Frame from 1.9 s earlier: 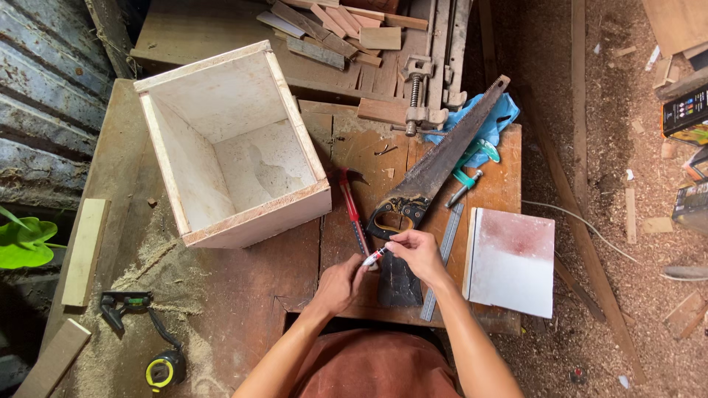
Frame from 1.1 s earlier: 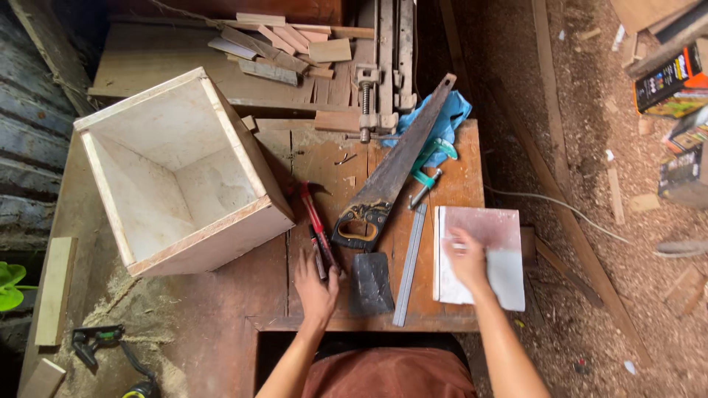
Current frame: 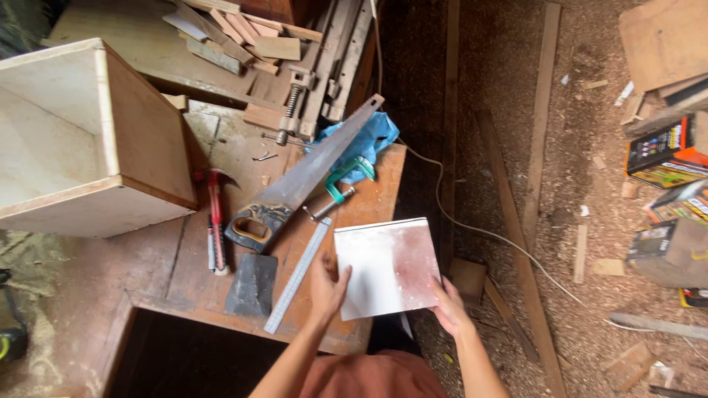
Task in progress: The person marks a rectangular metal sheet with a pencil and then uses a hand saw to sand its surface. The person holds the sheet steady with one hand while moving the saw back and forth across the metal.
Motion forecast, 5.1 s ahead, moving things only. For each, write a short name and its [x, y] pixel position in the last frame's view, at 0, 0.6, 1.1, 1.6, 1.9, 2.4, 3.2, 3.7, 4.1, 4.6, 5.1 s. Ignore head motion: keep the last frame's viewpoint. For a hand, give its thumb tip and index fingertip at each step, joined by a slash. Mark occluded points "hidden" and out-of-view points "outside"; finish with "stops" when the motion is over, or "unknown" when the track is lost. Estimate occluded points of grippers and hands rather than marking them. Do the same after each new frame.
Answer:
rectangular metal sheet: [386, 269] [416, 277] [425, 294] [425, 302] [414, 288] [411, 267] [420, 267] [438, 268] [434, 270] [428, 267] [421, 268]
green C-clamp: [341, 185] [341, 185] [412, 227] [420, 245] [456, 236] [559, 239] [543, 247] [532, 242] [498, 236] [490, 233] [488, 233]
left hand: [349, 267]/[327, 251] [386, 297]/[373, 301] [397, 321]/[391, 333] [395, 331]/[383, 332] [374, 311]/[361, 301] [482, 286]/[436, 251] [431, 275]/[381, 268] [443, 280]/[396, 250] [442, 280]/[392, 259] [435, 278]/[388, 253] [442, 266]/[406, 243]
right hand: [432, 279]/[432, 273] [457, 221]/[462, 217] [411, 210]/[394, 201] [409, 227]/[405, 214] [436, 223]/[427, 213] [503, 225]/[500, 225] [501, 225]/[499, 237] [490, 227]/[493, 234] [459, 217]/[466, 227] stops

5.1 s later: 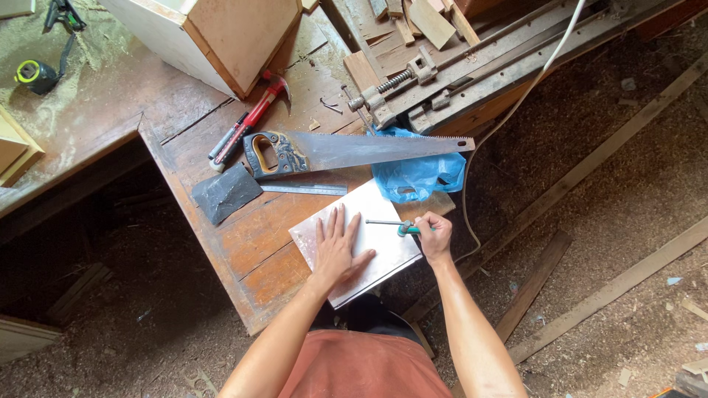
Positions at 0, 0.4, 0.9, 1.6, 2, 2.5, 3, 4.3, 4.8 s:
left hand: [375, 252]/[356, 212] [365, 237]/[335, 201] [363, 240]/[334, 203] [399, 257]/[400, 237] [383, 236]/[382, 226] [424, 239]/[408, 226] [404, 246]/[404, 216] [409, 247]/[408, 220] [406, 236]/[409, 225]

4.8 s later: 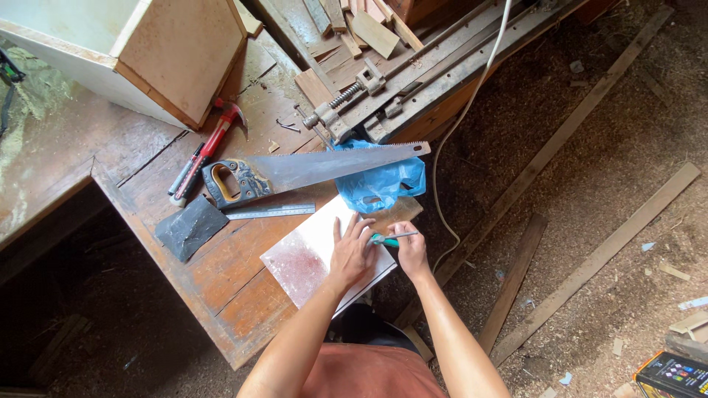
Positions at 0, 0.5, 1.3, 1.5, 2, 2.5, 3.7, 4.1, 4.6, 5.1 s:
left hand: [376, 246]/[377, 234] [370, 249]/[375, 236] [332, 260]/[301, 225] [332, 264]/[300, 229] [365, 257]/[357, 221] [389, 246]/[388, 231] [392, 252]/[368, 242] [375, 245]/[392, 232] [388, 262]/[376, 255] [386, 262]/[378, 249]
right hand: [398, 226]/[391, 230] [404, 228]/[400, 224] [403, 224]/[396, 230] [405, 227]/[387, 234] [402, 236]/[392, 237] [402, 237]/[396, 236] [400, 237]/[402, 242] [401, 239]/[400, 241] [403, 235]/[407, 243] [399, 240]/[393, 243]

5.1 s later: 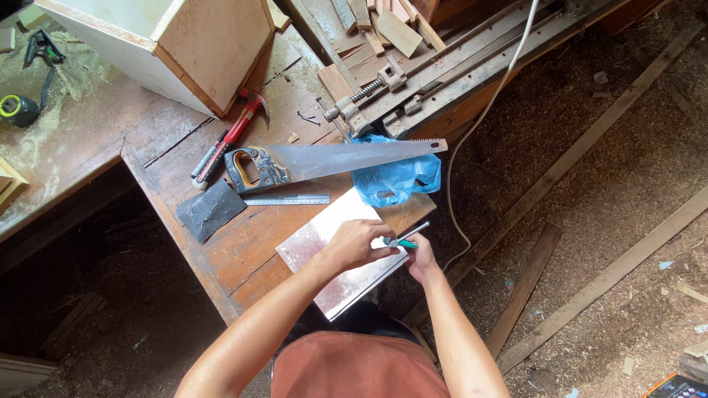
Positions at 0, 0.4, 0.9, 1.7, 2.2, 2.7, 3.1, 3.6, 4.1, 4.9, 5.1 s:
left hand: [397, 253]/[389, 240] [389, 255]/[394, 238] [391, 251]/[396, 241] [391, 250]/[394, 239] [390, 249]/[397, 236] [381, 253]/[399, 232] [372, 294]/[368, 228] [375, 296]/[369, 234] [377, 303]/[372, 243] [359, 262]/[326, 220] [358, 265]/[329, 224]
right hand: [410, 236]/[403, 239] [412, 235]/[407, 235] [420, 231]/[390, 227] [407, 239]/[393, 237] [403, 240]/[392, 237] [404, 236]/[394, 237] [399, 237]/[390, 239] stops

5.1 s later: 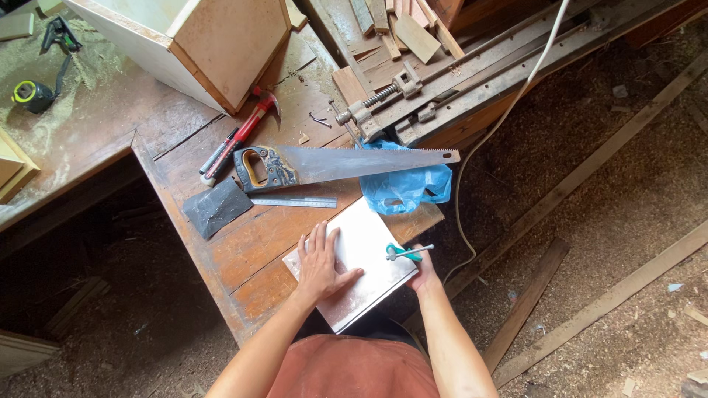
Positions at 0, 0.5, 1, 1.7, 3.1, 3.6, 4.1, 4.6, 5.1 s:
green C-clamp: [404, 253] [401, 254] [404, 252] [404, 258] [403, 256] [417, 264] [414, 260] [405, 258] [406, 257]
left hand: [361, 273]/[335, 229] [362, 278]/[334, 230] [363, 278]/[337, 230] [365, 280]/[335, 233] [383, 278]/[360, 232] [421, 276]/[426, 247] [409, 283]/[425, 276] [414, 281]/[392, 247] [378, 261]/[405, 249]

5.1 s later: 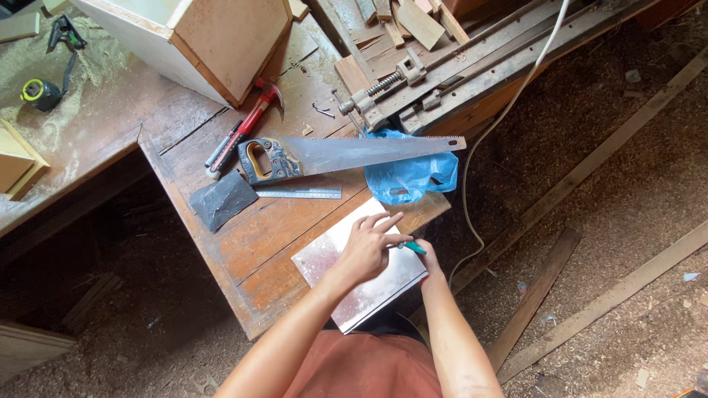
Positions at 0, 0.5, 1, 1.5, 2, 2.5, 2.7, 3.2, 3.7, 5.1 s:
left hand: [383, 249]/[410, 237] [361, 236]/[350, 262] [405, 225]/[382, 228] [395, 232]/[389, 225] [413, 235]/[394, 225] [411, 239]/[419, 230] [414, 237]/[423, 230] [402, 251]/[416, 256] [433, 255]/[392, 218] [361, 269]/[356, 233]
right hand: [410, 238]/[400, 238] [412, 240]/[399, 242] [411, 241]/[402, 242] [411, 242]/[403, 243] [408, 235]/[397, 236] [407, 239]/[398, 241] [407, 238]/[398, 236] [411, 236]/[401, 237] [415, 238]/[400, 238] [433, 230]/[439, 219]

